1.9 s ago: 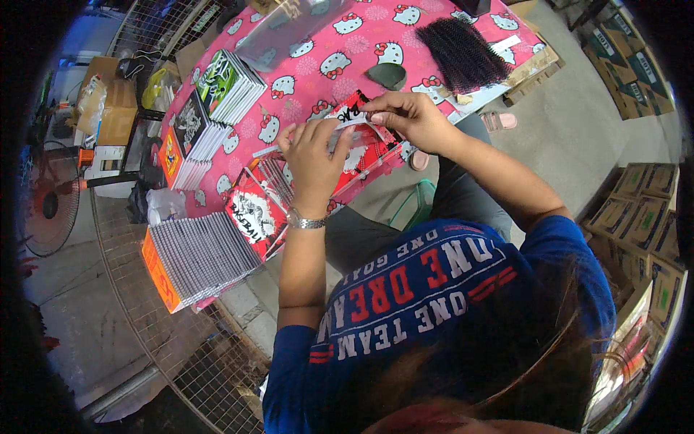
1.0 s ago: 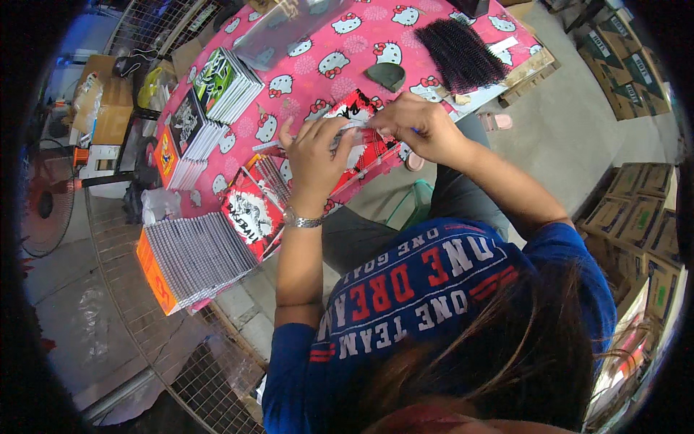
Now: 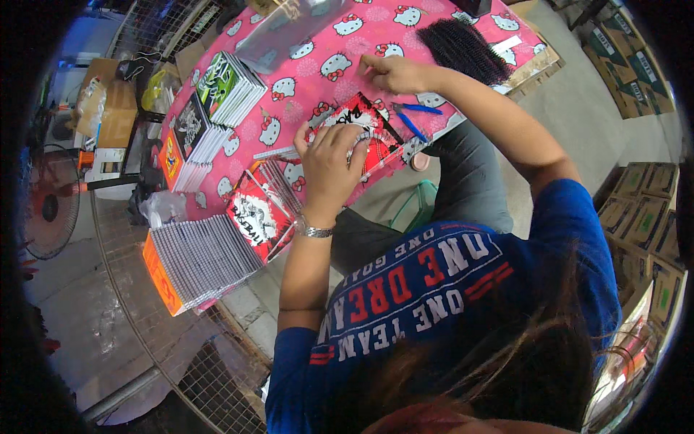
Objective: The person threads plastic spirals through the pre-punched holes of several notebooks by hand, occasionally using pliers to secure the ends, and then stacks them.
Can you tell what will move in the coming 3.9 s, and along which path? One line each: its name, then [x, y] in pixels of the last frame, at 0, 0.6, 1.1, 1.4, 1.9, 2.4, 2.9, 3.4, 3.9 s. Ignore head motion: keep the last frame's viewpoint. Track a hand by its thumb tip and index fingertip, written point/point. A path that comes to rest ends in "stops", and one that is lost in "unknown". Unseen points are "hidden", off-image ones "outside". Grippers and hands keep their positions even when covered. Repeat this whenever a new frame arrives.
red baseball notebook: [317, 148] [331, 143] [335, 144] [337, 143] [332, 143] [335, 142] [343, 136] [342, 147] [339, 148]
dark green rubber pad: [376, 74] [388, 112] [380, 116] [363, 125] [347, 108] [329, 121] [334, 107] [323, 126] [300, 122]
black plastic spiral coil: [398, 137] [417, 146] [442, 148] [428, 142] [401, 132] [381, 130] [375, 116] [366, 134] [350, 139]
left hand: [366, 139]/[363, 128] [360, 150]/[344, 140] [365, 152]/[342, 135] [370, 152]/[332, 124] [335, 145]/[297, 105] [303, 145]/[284, 129] [306, 148]/[296, 143] [308, 150]/[297, 145] [308, 150]/[282, 138]
right hand: [387, 92]/[366, 80] [385, 130]/[373, 130] [379, 128]/[359, 133] [363, 136]/[350, 133] [341, 115]/[325, 121] [321, 119]/[310, 121] [319, 118]/[307, 123] [308, 124]/[295, 131] [292, 120]/[281, 132]

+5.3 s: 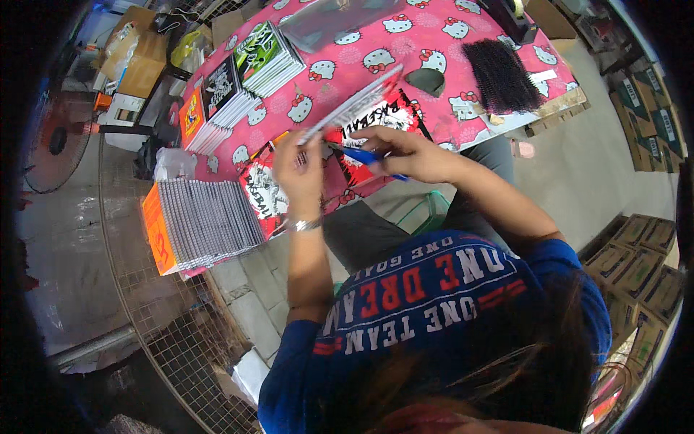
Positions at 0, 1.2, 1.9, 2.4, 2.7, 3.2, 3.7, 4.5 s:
dark green rubber pad: [425, 80] [425, 80] [425, 80] [425, 80] [425, 80] [427, 81] [412, 89] [426, 102]
blue-handled pliers: [367, 158] [453, 128] stops
black plastic spiral coil: hidden hidden [449, 85] [430, 107] [422, 104] [442, 116] [436, 132] [455, 140]
left hand: [308, 138]/[301, 129] [357, 107]/[357, 94] [378, 104]/[377, 90] [389, 107]/[379, 100] [394, 111]/[395, 97] [399, 119]/[397, 105] [384, 129]/[374, 115] [395, 129]/[380, 108]
right hand: [380, 168]/[359, 143] [471, 57]/[461, 43] [412, 95]/[403, 85] [414, 111]/[407, 97] [414, 105]/[412, 82] [428, 87]/[410, 75] [416, 100]/[409, 73] [448, 108]/[406, 91]

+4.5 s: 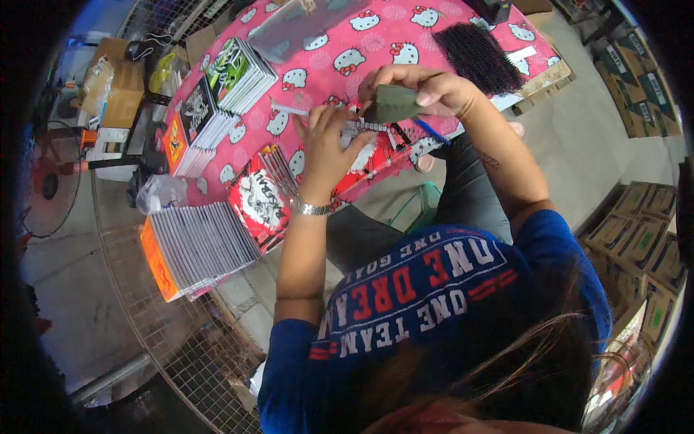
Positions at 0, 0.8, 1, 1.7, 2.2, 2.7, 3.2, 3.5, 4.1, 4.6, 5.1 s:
red baseball notebook: [334, 123] [344, 125] [346, 125] [349, 117] [349, 123] [349, 126] [345, 101] [323, 102] [328, 105] [327, 102] [333, 99]
dark green rubber pad: [393, 104] [361, 91] [358, 91] [336, 100] [327, 99] [315, 104] [381, 77] [408, 68] stops
blue-handled pliers: [428, 128] [428, 128] [428, 128] [428, 128] [428, 128] [428, 128] [428, 128] [419, 129] [422, 126] [324, 166] [312, 165]
black plastic spiral coil: [428, 139] [407, 115] [403, 116] [381, 105] [375, 107] [367, 114] [336, 78] [303, 87] [309, 90] [308, 93] [315, 91]
left hand: [370, 132]/[352, 114] [344, 125]/[326, 114] [343, 126]/[325, 114] [321, 123]/[302, 120] [323, 125]/[306, 122] [323, 125]/[303, 116] [306, 109]/[300, 107] [288, 124]/[293, 127] [294, 130]/[293, 130] [295, 131]/[293, 129] [300, 146]/[297, 133]
right hand: [417, 107]/[372, 95] [389, 98]/[353, 95] [377, 91]/[344, 89] [358, 89]/[322, 86] [347, 97]/[315, 94] [331, 103]/[305, 103] [392, 71]/[383, 53] [423, 130]/[423, 97] [424, 131]/[428, 92] [352, 169]/[336, 127] [335, 165]/[312, 137]

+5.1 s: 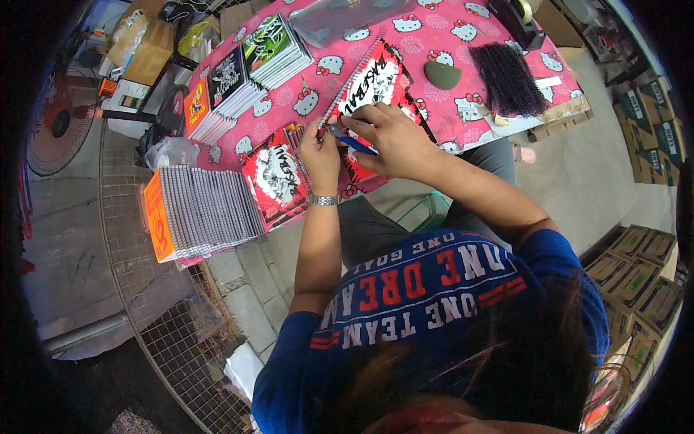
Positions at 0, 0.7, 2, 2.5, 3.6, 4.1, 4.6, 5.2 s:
red baseball notebook: [369, 89] [270, 181] stops
red baseball notebook: [374, 150] [374, 150] [392, 108] [386, 121] [379, 114] [355, 120] [369, 126] [374, 126]
dark green rubber pad: [441, 74] [441, 74] [441, 74] [441, 74] [441, 74] [440, 63] [428, 82] [405, 120]
blue-handled pliers: [351, 140] [452, 133] stops
black plastic spiral coil: hidden hidden [413, 109] [412, 119] [409, 121] [425, 130] [440, 139] [438, 156]
left hand: [327, 129]/[326, 115] [260, 216]/[249, 217] [387, 120]/[376, 109] [391, 133]/[376, 122] [397, 129]/[395, 114] [395, 135]/[390, 125] [389, 143]/[369, 128] [391, 151]/[373, 134]
right hand: [361, 152]/[345, 119] [449, 104]/[456, 90] [413, 114]/[403, 102] [408, 113]/[403, 113] [411, 130]/[404, 108] [429, 72]/[445, 62] [431, 100]/[429, 83] [413, 136]/[401, 129]

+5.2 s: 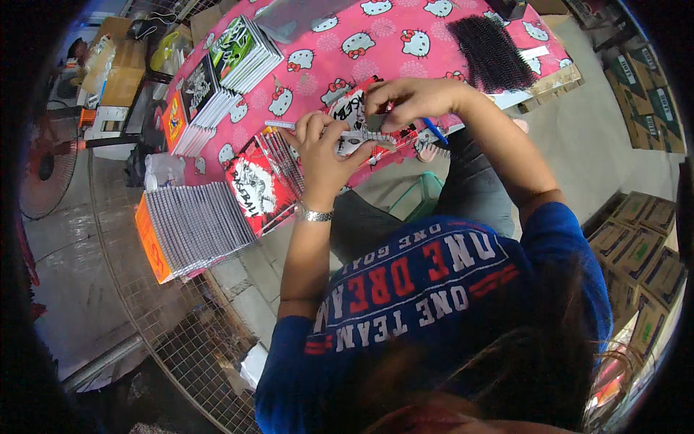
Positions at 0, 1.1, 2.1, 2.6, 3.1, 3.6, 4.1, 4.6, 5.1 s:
red baseball notebook: [331, 135] [329, 131] [336, 126] [342, 130] [346, 128] [327, 98] stops
dark green rubber pad: [378, 111] [350, 102] [294, 109] [289, 118] [292, 109] [405, 58] [410, 64] stops
blue-handled pliers: [434, 130] [434, 130] [434, 130] [434, 130] [434, 130] [434, 130] [418, 125] stops
black plastic spiral coil: [418, 145] [409, 125] [368, 111] [364, 119] [358, 118] [311, 81] [303, 84] [311, 88] [309, 92]
left hand: [368, 144]/[347, 130] [338, 137]/[309, 98] [300, 133]/[289, 128] [308, 132]/[297, 127] [314, 130]/[295, 117] [284, 126]/[284, 125] [286, 124]/[283, 123] [296, 130]/[295, 129] [290, 130]/[292, 134]
right hand: [388, 128]/[375, 121] [342, 117]/[335, 115] [311, 106]/[299, 112] [311, 102]/[297, 113] [303, 113]/[298, 110] [407, 79]/[410, 52] [434, 127]/[434, 95] [305, 125]/[289, 117] [299, 129]/[289, 112]

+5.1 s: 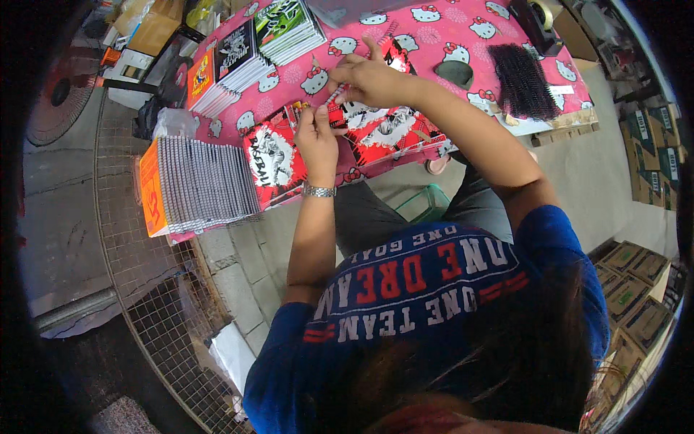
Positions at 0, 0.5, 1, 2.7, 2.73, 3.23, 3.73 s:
blue-handled pliers: [458, 125] [458, 125] [363, 129] [494, 114] stops
black plastic spiral coil: [356, 74] [367, 68] [370, 70] hidden hidden hidden hidden
stack of red spiral notebooks: [278, 156] [278, 156] [278, 156] [301, 85] [321, 81] [407, 85] [418, 82]
left hand: [328, 105]/[328, 110] [335, 105]/[331, 103] [338, 118]/[335, 110] [278, 136]/[259, 104] [295, 130]/[275, 97] [394, 122]/[368, 86] [408, 134]/[387, 86]
right hand: [338, 106]/[330, 88] [460, 126]/[466, 105] [372, 140]/[363, 108] [342, 114]/[361, 44] [364, 103]/[373, 37] [438, 122]/[446, 62] [450, 129]/[441, 93]

